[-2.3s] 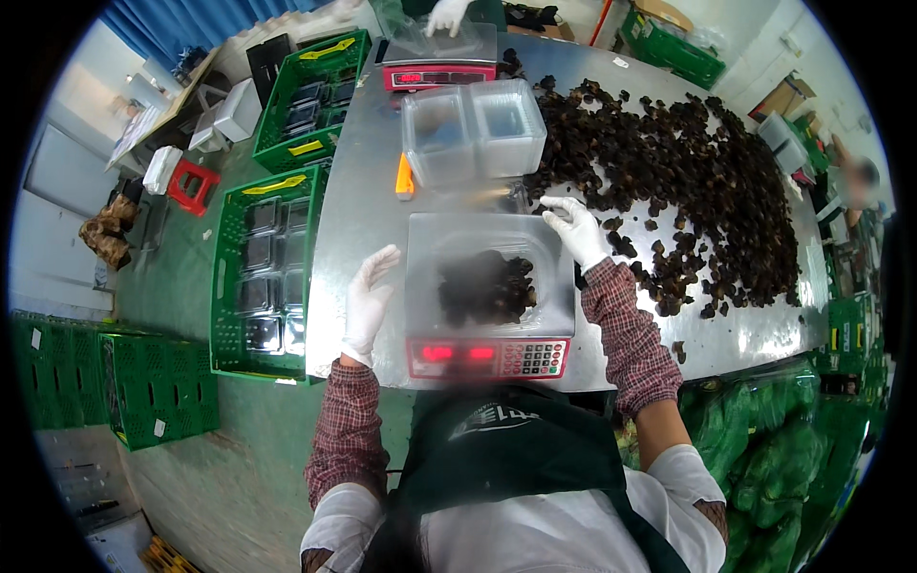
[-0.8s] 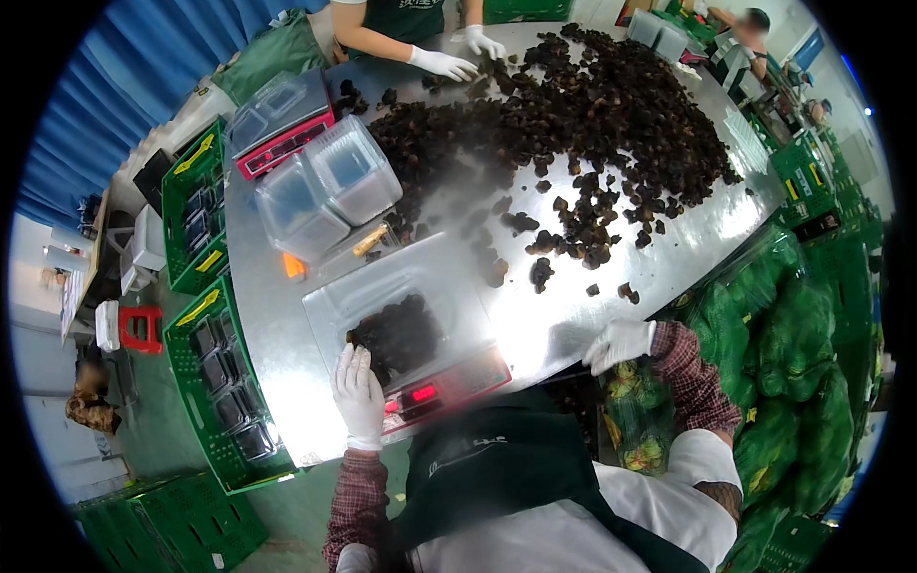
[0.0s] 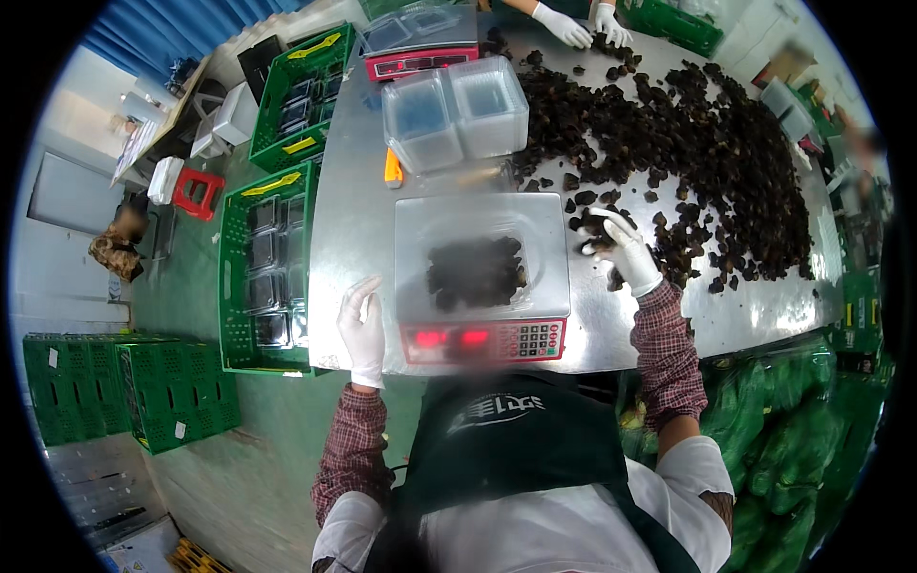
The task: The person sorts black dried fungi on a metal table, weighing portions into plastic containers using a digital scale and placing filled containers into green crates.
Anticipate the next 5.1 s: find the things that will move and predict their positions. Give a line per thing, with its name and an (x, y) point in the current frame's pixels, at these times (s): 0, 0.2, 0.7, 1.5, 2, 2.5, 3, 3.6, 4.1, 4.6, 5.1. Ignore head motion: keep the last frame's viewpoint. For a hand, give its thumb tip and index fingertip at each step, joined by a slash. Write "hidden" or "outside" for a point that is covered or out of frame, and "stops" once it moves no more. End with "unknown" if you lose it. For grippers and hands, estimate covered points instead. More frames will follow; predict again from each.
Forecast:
few black fungus pieces: (595, 235) (534, 243) (506, 252) hidden hidden hidden hidden hidden hidden hidden hidden
left hand: (374, 296)/(378, 281) (387, 289)/(392, 278) (384, 294)/(388, 281) (390, 287)/(392, 274) (399, 273)/(404, 257) (472, 301)/(474, 281) (467, 289)/(474, 280) (467, 320)/(467, 313) (419, 285)/(424, 270) (475, 274)/(474, 243) (461, 292)/(451, 255)
right hand: (604, 224)/(590, 213) (534, 241)/(514, 218) (532, 212)/(529, 187) (591, 369)/(578, 350) (613, 260)/(615, 233) (587, 240)/(584, 229) (533, 255)/(525, 235) (520, 290)/(505, 257) (613, 409)/(614, 397) (627, 245)/(625, 234) (539, 232)/(536, 219)

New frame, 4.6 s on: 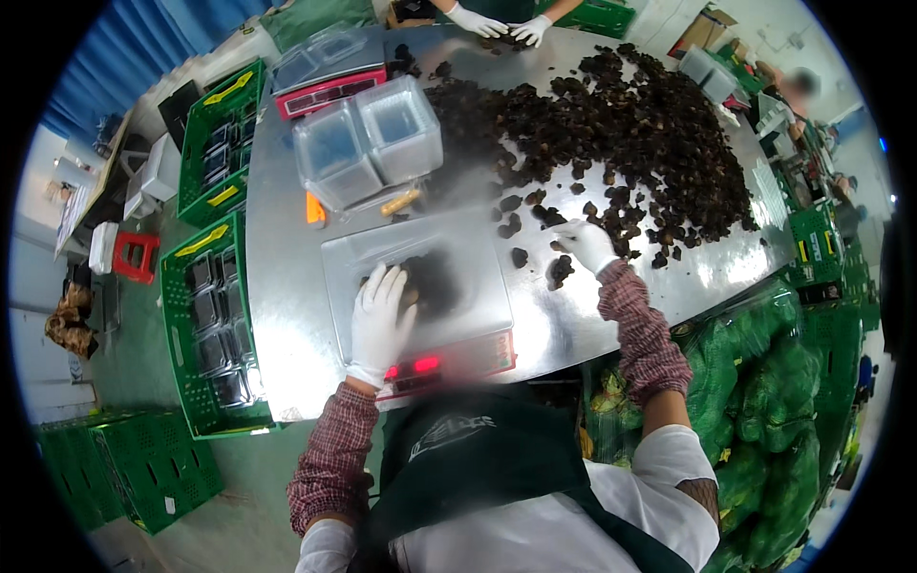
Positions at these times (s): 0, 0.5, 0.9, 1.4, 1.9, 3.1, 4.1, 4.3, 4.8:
clear plastic clamshell container: (417, 291) (417, 291) (415, 287) (416, 292) (312, 301) (215, 309) hidden hidden hidden
left hand: (410, 305)/(404, 275) (401, 326)/(383, 292) (361, 344)/(360, 327) (375, 342)/(380, 335) (299, 354)/(294, 345) (233, 332)/(211, 314) (562, 303)/(554, 256) (570, 281)/(560, 233) (591, 268)/(589, 208)
right hand: (559, 242)/(555, 232) (466, 251)/(461, 239) (434, 218)/(432, 183) (482, 303)/(474, 277) (408, 279)/(394, 254) (372, 337)/(384, 307) (587, 306)/(610, 291) (592, 295)/(600, 288) (605, 253)/(628, 226)

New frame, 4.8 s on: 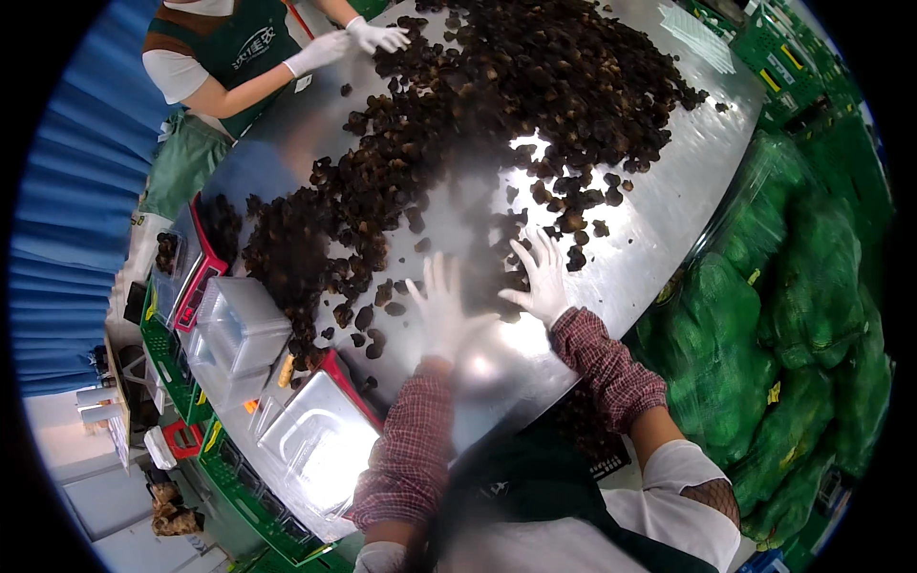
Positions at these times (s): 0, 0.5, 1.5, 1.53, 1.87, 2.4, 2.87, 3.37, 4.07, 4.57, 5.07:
large handful of black fungi: (494, 265) (497, 300) (394, 339) (367, 371) (313, 453) (315, 473) stops
left hand: (494, 316)/(451, 257) (496, 319)/(472, 267) (391, 364)/(365, 350) (367, 396)/(340, 384) (320, 463)/(306, 460) (362, 473)/(336, 466) (403, 306)/(361, 293) (393, 290)/(386, 291) (323, 459)/(304, 447) (314, 494)/(278, 474) (339, 471)/(295, 446)
right hand: (502, 289)/(514, 241) (491, 292)/(481, 255) (391, 373)/(350, 354) (367, 404)/(321, 390) (328, 466)/(300, 453) (493, 280)/(489, 257) (457, 299)/(440, 289) (427, 274)/(421, 272) (429, 343)/(422, 336) (321, 464)/(310, 461) (405, 468)/(412, 461)

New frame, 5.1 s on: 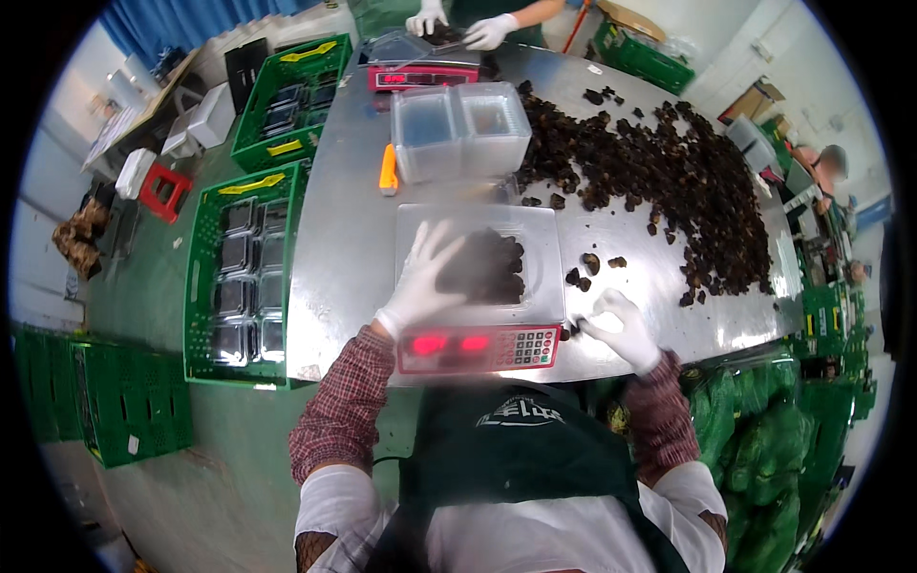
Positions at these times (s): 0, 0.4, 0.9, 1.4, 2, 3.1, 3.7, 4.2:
clear plastic clamshell container: (479, 266) (479, 266) (479, 266) (479, 266) (487, 270) (415, 242) (267, 236) (273, 228)
large handful of black fungi: (479, 268) (479, 268) (479, 268) (479, 268) (479, 268) (417, 244) (266, 236) hidden
left hand: (459, 299)/(463, 238) (417, 285)/(415, 218) (390, 293)/(382, 238) (413, 290)/(419, 237) (470, 294)/(478, 267) (370, 284)/(366, 270) (237, 256)/(235, 257) (289, 219)/(272, 206)
right hand: (583, 324)/(594, 321) (584, 336)/(581, 317) (491, 248)/(480, 234) (600, 258)/(598, 248) (512, 211)/(522, 178) (479, 273)/(477, 242) (534, 147)/(522, 134) (521, 167)/(521, 158)

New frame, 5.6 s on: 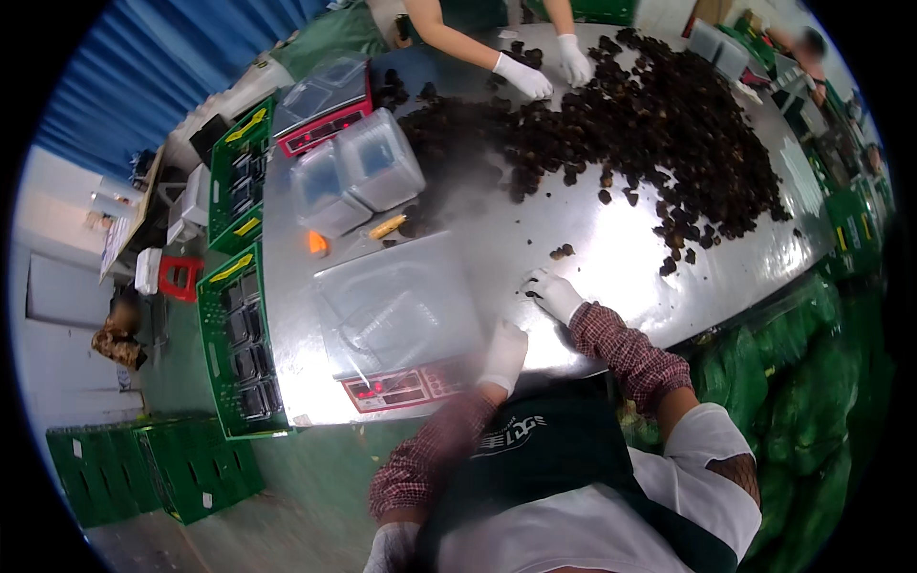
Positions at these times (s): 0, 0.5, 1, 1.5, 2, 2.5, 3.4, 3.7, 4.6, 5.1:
small handful of black fungi: (530, 295) (382, 329) (380, 334) stops
left hand: (512, 340)/(509, 336) (380, 345)/(364, 318) (411, 339)/(409, 306) (590, 278)/(596, 250) (601, 144)/(601, 120) (689, 128)/(689, 104) (609, 162)/(611, 142) (553, 217)/(545, 192) (550, 355)/(521, 325) (540, 347)/(484, 323)
right hand: (536, 295)/(524, 289) (406, 328)/(391, 299) (572, 296)/(572, 289) (682, 291)/(702, 282) (728, 187)/(733, 181) (794, 237)/(801, 245) (622, 147)/(624, 131) (583, 168)/(584, 147) (617, 180)/(601, 160) (535, 297)/(529, 291)

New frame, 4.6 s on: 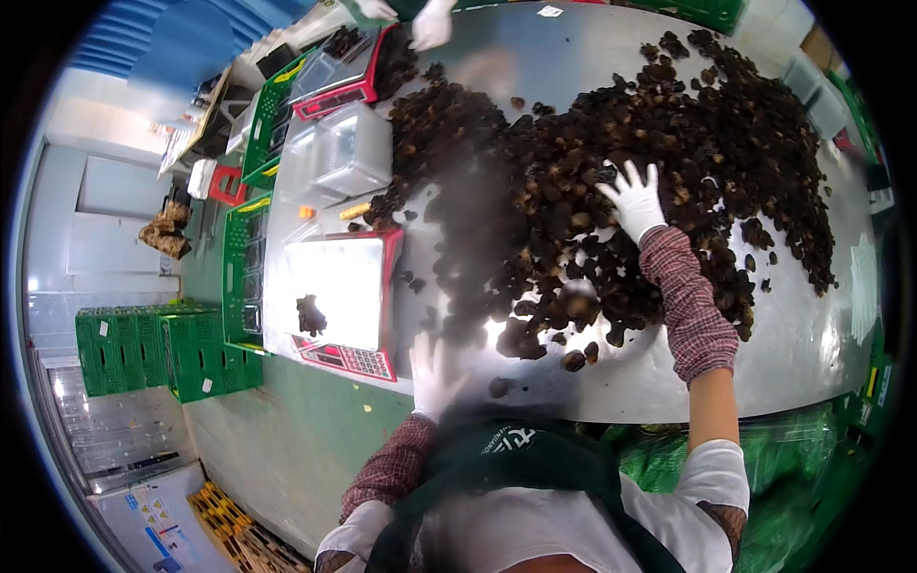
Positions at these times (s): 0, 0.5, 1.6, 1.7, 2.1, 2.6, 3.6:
left hand: (466, 372)/(439, 338) (460, 361)/(412, 322) (446, 350)/(437, 341) (447, 347)/(438, 336) (432, 346)/(428, 323) (435, 345)/(403, 314) (461, 372)/(425, 320)
right hand: (614, 213)/(601, 185) (465, 315)/(463, 307) (454, 320)/(463, 307) (456, 316)/(466, 306) (537, 449)/(543, 439) (447, 341)/(448, 332) (528, 465)/(525, 438)

